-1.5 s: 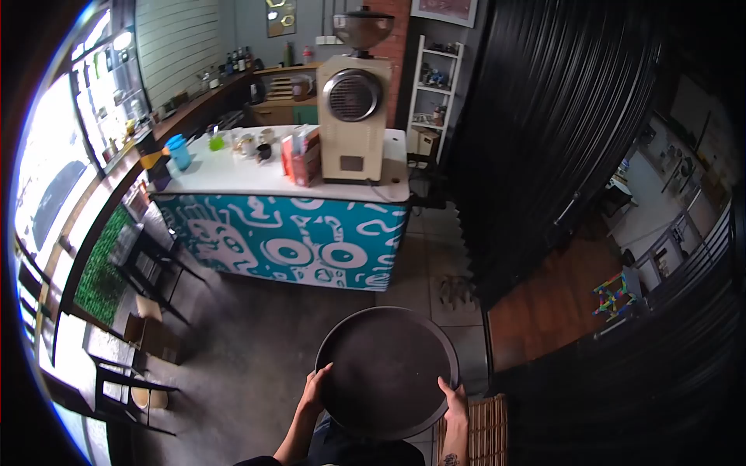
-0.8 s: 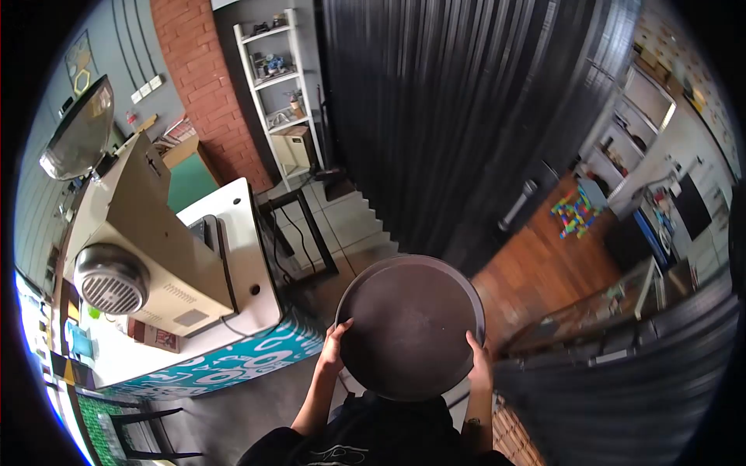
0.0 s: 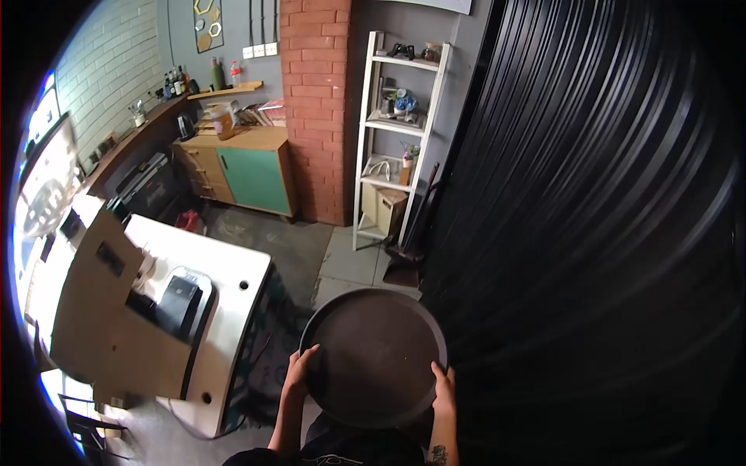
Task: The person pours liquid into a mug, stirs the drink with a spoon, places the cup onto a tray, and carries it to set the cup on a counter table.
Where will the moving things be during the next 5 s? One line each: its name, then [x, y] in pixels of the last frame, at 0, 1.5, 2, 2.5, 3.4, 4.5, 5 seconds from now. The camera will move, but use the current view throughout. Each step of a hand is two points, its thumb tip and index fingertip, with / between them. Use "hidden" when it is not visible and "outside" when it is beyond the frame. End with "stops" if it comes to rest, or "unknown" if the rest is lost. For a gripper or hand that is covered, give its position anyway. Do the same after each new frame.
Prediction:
round dark serving tray: [373, 358] [257, 152] [245, 136] [249, 128] [229, 123] hidden hidden
left hand: [316, 347]/[320, 348] [236, 190]/[240, 187] [227, 158]/[227, 161] [236, 144]/[234, 156] [179, 167]/[181, 171] [115, 229]/[110, 248] [105, 240]/[101, 255]
right hand: [433, 362]/[440, 357] [287, 161]/[285, 162] [276, 149]/[279, 153] [278, 139]/[281, 141] [191, 156]/[191, 157] [114, 209]/[115, 211] [96, 227]/[95, 234]

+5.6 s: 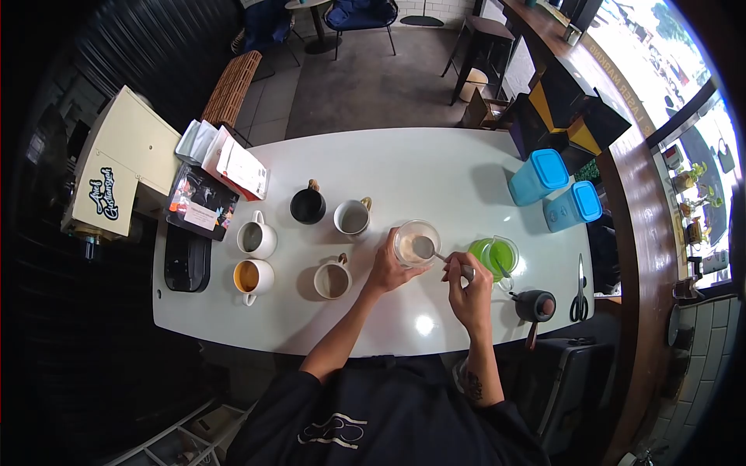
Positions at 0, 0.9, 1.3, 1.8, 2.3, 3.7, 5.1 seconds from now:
large metal spoon with wide handle: [444, 259] [433, 265] [433, 263] [438, 260] [442, 259] [450, 264] [385, 289]
beige mug with brown handle: [332, 280] [332, 280] [332, 280] [332, 280] [332, 280] [337, 278] [351, 273]
left hand: [430, 267]/[413, 229] [427, 269]/[410, 234] [427, 269]/[409, 232] [429, 268]/[408, 233] [428, 268]/[408, 231] [356, 294]/[325, 256] [367, 288]/[345, 253]
right hand: [454, 261]/[450, 261] [432, 270]/[436, 267] [431, 268]/[436, 264] [443, 263]/[444, 263] [452, 260]/[447, 261] [474, 269]/[464, 266] [394, 304]/[388, 300]

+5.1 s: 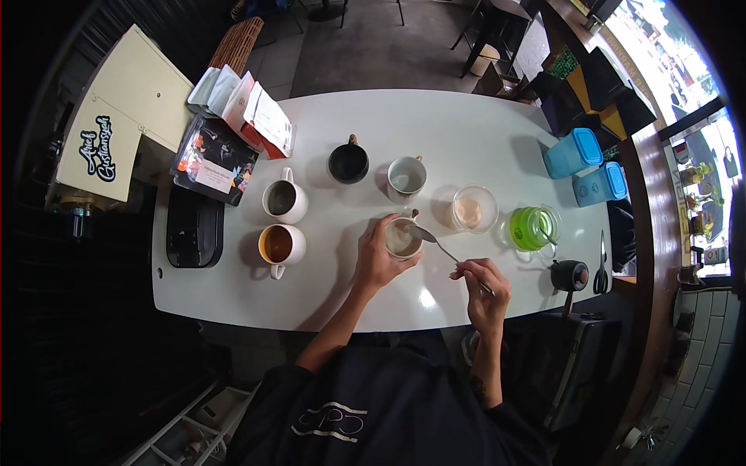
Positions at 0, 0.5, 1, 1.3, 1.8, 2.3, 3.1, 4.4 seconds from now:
large metal spoon with wide handle: [449, 254] [448, 253] [510, 240] [507, 233] [496, 231] [498, 231] [461, 249] [497, 232]
beige mug with brown handle: [402, 238] [402, 238] [403, 239] [403, 238] [402, 239] [403, 238] [403, 238] [441, 268]
left hand: [421, 254]/[399, 215] [421, 253]/[398, 215] [420, 254]/[398, 215] [420, 254]/[399, 216] [421, 254]/[398, 216] [420, 254]/[399, 217] [422, 254]/[400, 215] [450, 287]/[445, 249]
right hand: [467, 269]/[461, 264] [466, 274]/[462, 266] [534, 254]/[524, 249] [528, 242]/[520, 239] [510, 236]/[505, 234] [518, 236]/[509, 234] [485, 256]/[476, 254] [577, 300]/[596, 286]

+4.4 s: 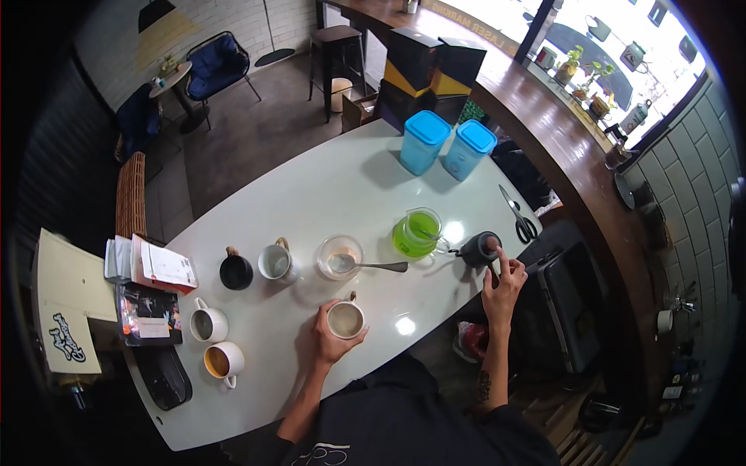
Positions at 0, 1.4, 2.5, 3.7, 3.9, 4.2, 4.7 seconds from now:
beige mug with brown handle: [345, 319] [433, 285] stops
black gooseneck kettle: [481, 249] [491, 260] stops
left hand: [365, 329]/[338, 302] [447, 299]/[431, 267] stops
right hand: [493, 270]/[502, 248] [500, 287]/[500, 254] stops

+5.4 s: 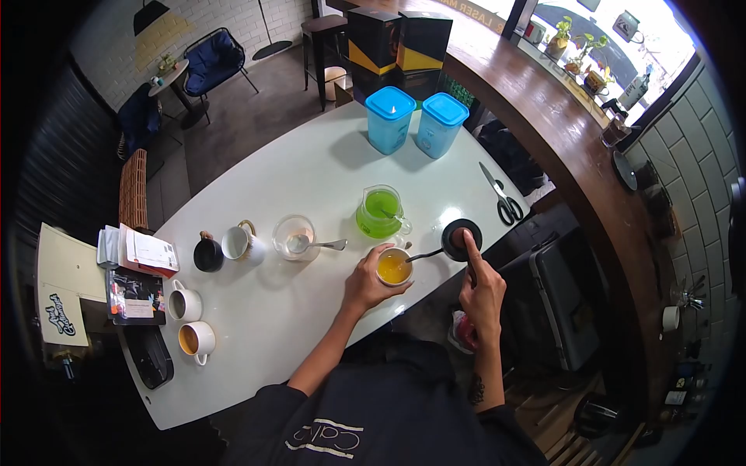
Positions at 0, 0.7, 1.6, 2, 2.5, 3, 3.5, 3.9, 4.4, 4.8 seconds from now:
beige mug with brown handle: [393, 267] [393, 267] [393, 267] [393, 267] [385, 273] [367, 279] [369, 278] stops
long thin metal spoon: [394, 217] [394, 217] [394, 217] [394, 217] [394, 217] [394, 217] [391, 219] [396, 213] [406, 218] [409, 257]
left hand: [410, 283]/[389, 248] [411, 284]/[391, 246] [411, 285]/[390, 247] [410, 283]/[390, 248] [403, 290]/[381, 253] [386, 297]/[362, 261] [386, 296]/[364, 258] [384, 295]/[364, 260] [386, 294]/[366, 257] [389, 291]/[369, 255]
right hand: [474, 277]/[470, 232] [472, 277]/[468, 233] [472, 274]/[466, 232] [475, 273]/[471, 229] [462, 267]/[479, 230] [463, 243]/[478, 215] [387, 214]/[396, 229] [398, 220]/[405, 235] [412, 231]/[414, 247] [432, 269]/[420, 287]

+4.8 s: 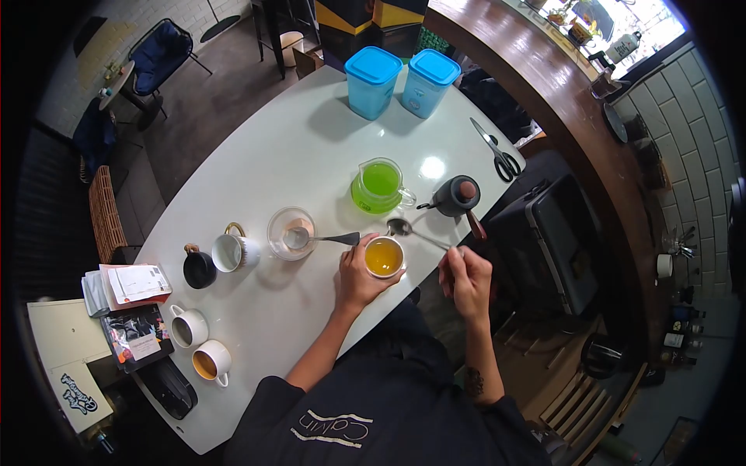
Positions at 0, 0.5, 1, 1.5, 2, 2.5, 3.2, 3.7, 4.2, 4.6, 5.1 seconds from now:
long thin metal spoon: [425, 238] [409, 257] [407, 262] [406, 257] [404, 264] [406, 261] stops
right hand: [453, 249]/[442, 267] [416, 260]/[416, 260] [418, 262]/[414, 256] stops

